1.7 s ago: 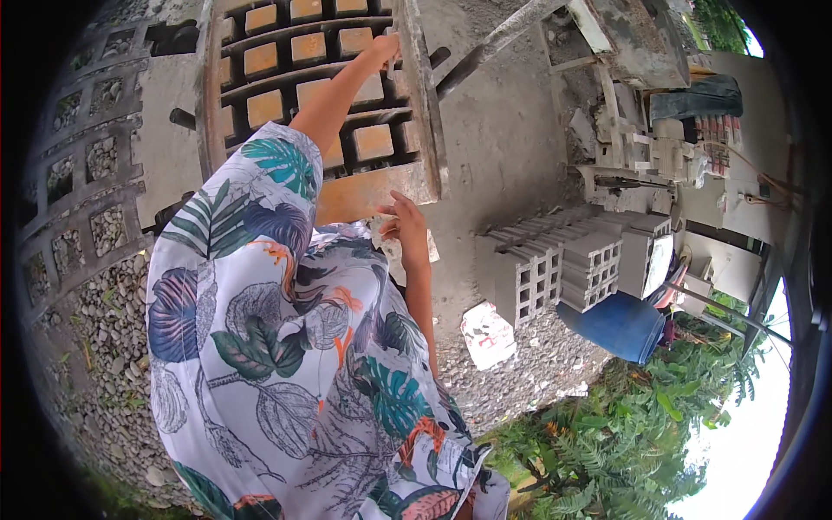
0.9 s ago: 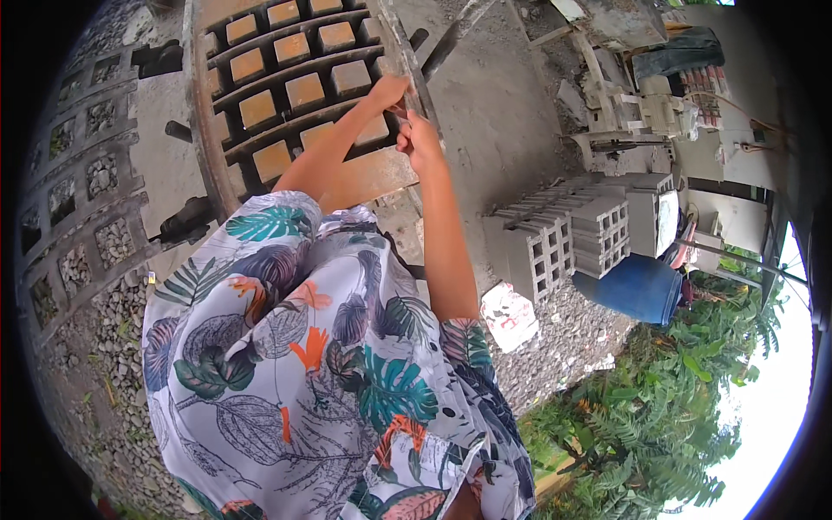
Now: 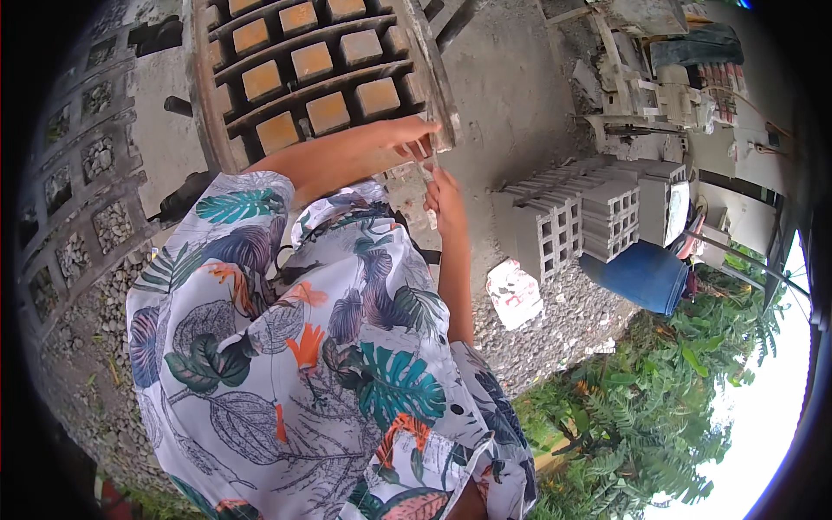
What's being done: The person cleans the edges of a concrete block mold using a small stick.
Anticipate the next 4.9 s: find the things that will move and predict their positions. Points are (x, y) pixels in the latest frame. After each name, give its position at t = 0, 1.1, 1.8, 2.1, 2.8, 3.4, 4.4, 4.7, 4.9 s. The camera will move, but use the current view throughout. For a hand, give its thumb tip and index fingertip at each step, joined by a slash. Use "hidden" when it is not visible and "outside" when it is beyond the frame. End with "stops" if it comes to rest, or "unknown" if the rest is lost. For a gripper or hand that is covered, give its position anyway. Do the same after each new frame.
thin flat gray stick: (428, 127) (420, 137) (452, 232) (437, 164) (439, 222) (458, 232) (454, 208) (449, 201) (447, 196)
left hand: (443, 127)/(436, 148) (432, 149)/(414, 164) (463, 272)/(441, 291) (443, 194)/(419, 213) (443, 255)/(417, 272) (455, 255)/(434, 274) (461, 227)/(444, 247) (458, 216)/(447, 238) (455, 213)/(443, 233)
right hand: (439, 170)/(426, 169) (425, 188)/(410, 190) (456, 312)/(450, 302) (438, 240)/(430, 235) (436, 297)/(424, 291) (451, 303)/(437, 297) (453, 272)/(465, 257) (453, 267)/(460, 258) (450, 265)/(454, 267)

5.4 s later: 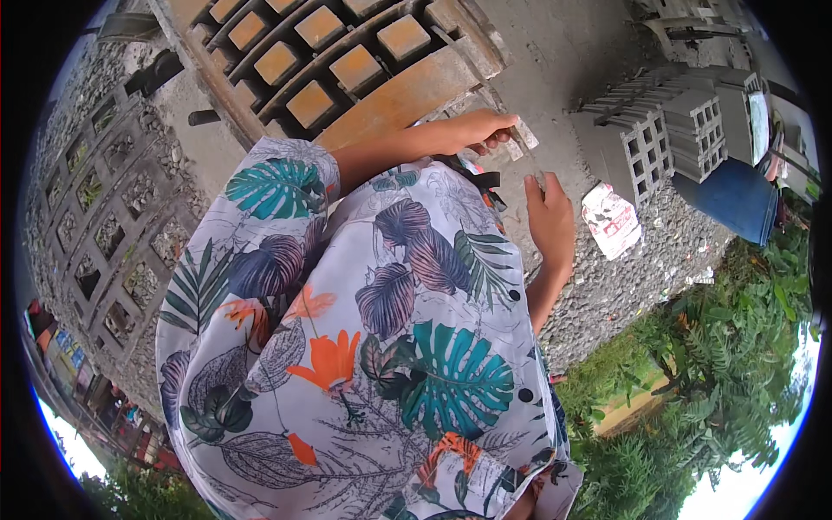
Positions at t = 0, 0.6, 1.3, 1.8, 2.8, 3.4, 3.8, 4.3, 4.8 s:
thin flat gray stick: (502, 110) (474, 86) (385, 188) (379, 159) (313, 26) (423, 116) (384, 107) (407, 106) (409, 104)
left hand: (517, 120)/(504, 143) (504, 111)/(509, 132) (414, 194)/(430, 206) (414, 180)/(425, 194) (314, 13)/(316, 17) (450, 139)/(463, 140) (414, 123)/(425, 128) (430, 140)/(438, 146) (423, 139)/(432, 143)
right hand: (530, 182)/(539, 193) (517, 161)/(523, 137) (441, 220)/(429, 198) (443, 217)/(426, 192) (496, 196)/(480, 188) (484, 181)/(476, 201) (453, 176)/(447, 194) (439, 180)/(441, 188) (432, 194)/(433, 189)

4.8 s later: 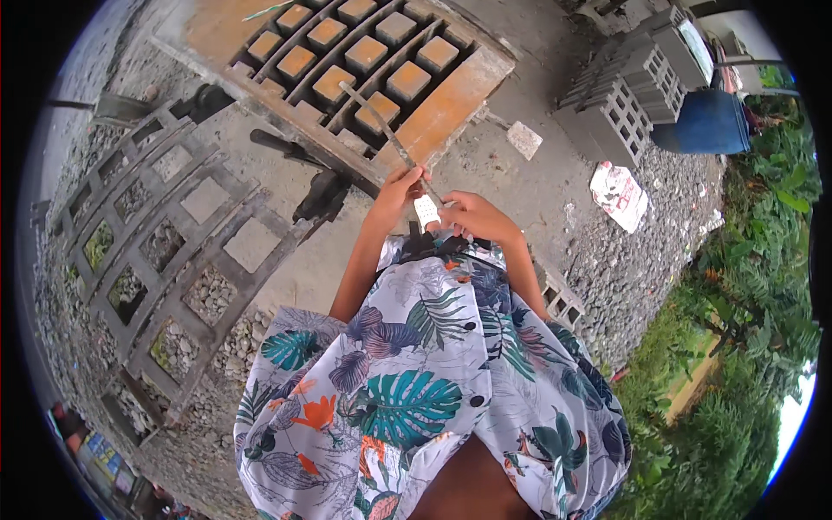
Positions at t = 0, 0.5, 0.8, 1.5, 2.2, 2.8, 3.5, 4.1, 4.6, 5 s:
thin flat gray stick: (395, 140) (419, 166) (455, 182) (496, 192) (501, 197) (488, 189) (482, 192) (489, 194) (487, 198) (513, 192)
left hand: (417, 170)/(427, 171) (432, 185)/(436, 183) (466, 195)/(465, 194) (508, 208)/(504, 207) (511, 211)/(508, 210) (508, 222)/(505, 220) (501, 221)/(492, 217) (501, 219)/(488, 225) (505, 227)/(496, 227) (525, 196)/(506, 207)
right hand: (442, 214)/(441, 211) (465, 226)/(458, 224) (494, 238)/(486, 237) (534, 248)/(526, 245) (513, 253)/(509, 247) (522, 262)/(513, 260) (517, 253)/(504, 262) (515, 255)/(503, 268) (506, 255)/(496, 265) (547, 245)/(531, 251)

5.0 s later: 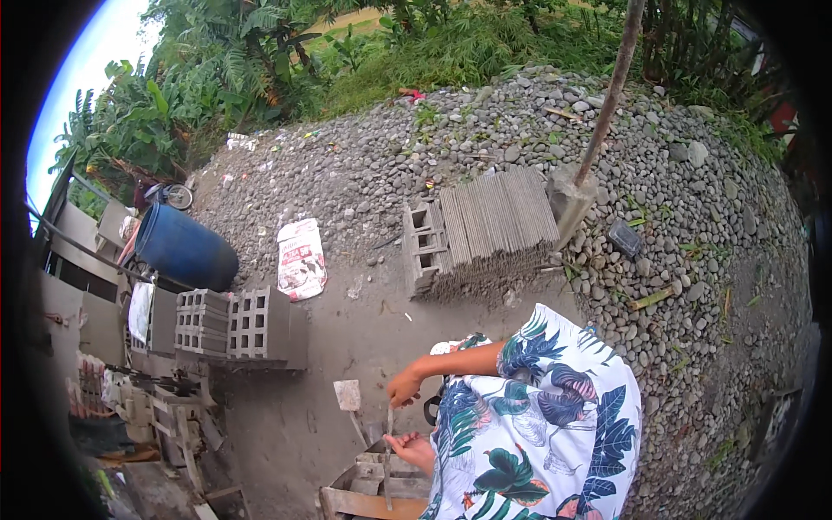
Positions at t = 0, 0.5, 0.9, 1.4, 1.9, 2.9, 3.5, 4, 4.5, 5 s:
thin flat gray stick: (387, 458) (385, 466) (387, 468) (378, 481) (388, 467) (389, 481) (402, 482) (405, 484) (410, 484) (400, 490)
left hand: (382, 441)/(399, 445) (380, 446)/(384, 442) (379, 454)/(392, 451) (369, 463)/(378, 463) (390, 450)/(389, 451) (403, 458)/(388, 458) (409, 457)/(402, 457) (411, 464)/(404, 463) (411, 461)/(407, 459) (418, 459)/(413, 455)
right hand: (392, 410)/(405, 408) (397, 420)/(415, 411) (410, 420)/(429, 409) (415, 409)/(432, 401) (418, 407)/(435, 400) (419, 416)/(429, 414) (425, 413)/(434, 412) (425, 416)/(434, 415) (420, 416)/(430, 415) (428, 429)/(435, 428)

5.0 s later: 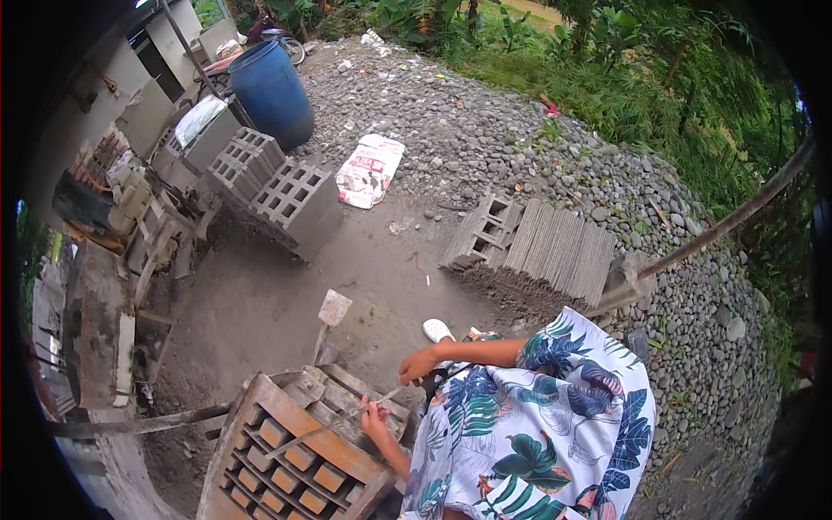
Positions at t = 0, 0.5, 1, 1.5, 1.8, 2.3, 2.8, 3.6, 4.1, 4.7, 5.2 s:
thin flat gray stick: (335, 421) (348, 424) (353, 439) (328, 420) (287, 384) (278, 372) (279, 375) (274, 366) (303, 392) (321, 348) (341, 376)
left hand: (371, 404)/(367, 398) (384, 412)/(388, 409) (377, 424)/(382, 415) (336, 410)/(339, 396) (297, 373)/(303, 361) (284, 357)/(290, 349) (281, 363)/(289, 354) (280, 360)/(293, 351) (299, 373)/(308, 364) (346, 372)/(349, 366) (423, 404)/(425, 398)
right hand: (403, 384)/(407, 387) (398, 416)/(403, 414) (401, 425)/(406, 424) (367, 382)/(369, 385) (321, 347)/(321, 352) (306, 339)/(315, 343) (310, 348)/(315, 351) (307, 343)/(318, 349) (316, 348)/(326, 346) (321, 307)/(324, 303) (321, 339)/(323, 333)

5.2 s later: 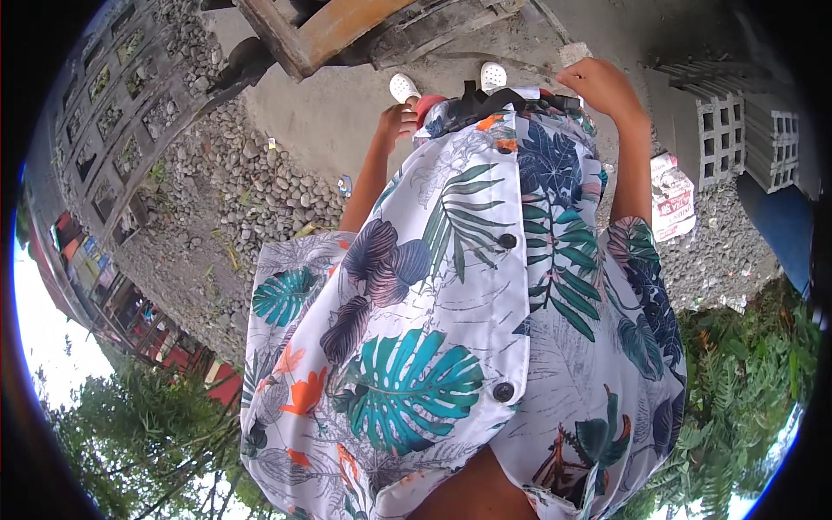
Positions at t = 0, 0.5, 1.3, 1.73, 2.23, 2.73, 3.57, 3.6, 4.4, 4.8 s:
thin flat gray stick: (494, 57) (448, 74) (433, 78) (432, 88) (486, 60) (532, 47) (519, 48) (517, 43) (517, 27) (538, 34)
left hand: (406, 107)/(412, 107) (425, 161)/(429, 159) (431, 145)/(435, 140) (422, 145)/(429, 140) (418, 133)/(421, 131) (461, 30)/(451, 37) (524, 29)/(507, 32) (518, 27)/(501, 29) (492, 38)/(483, 45) (440, 55)/(441, 62)
right hand: (564, 77)/(570, 78) (510, 72)/(522, 74) (510, 73)/(522, 77) (513, 73)/(524, 83) (548, 77)/(560, 86) (552, 85)/(559, 90) (537, 76)/(540, 85) (538, 75)/(539, 85) (535, 74)/(532, 88) (559, 90)/(556, 106)

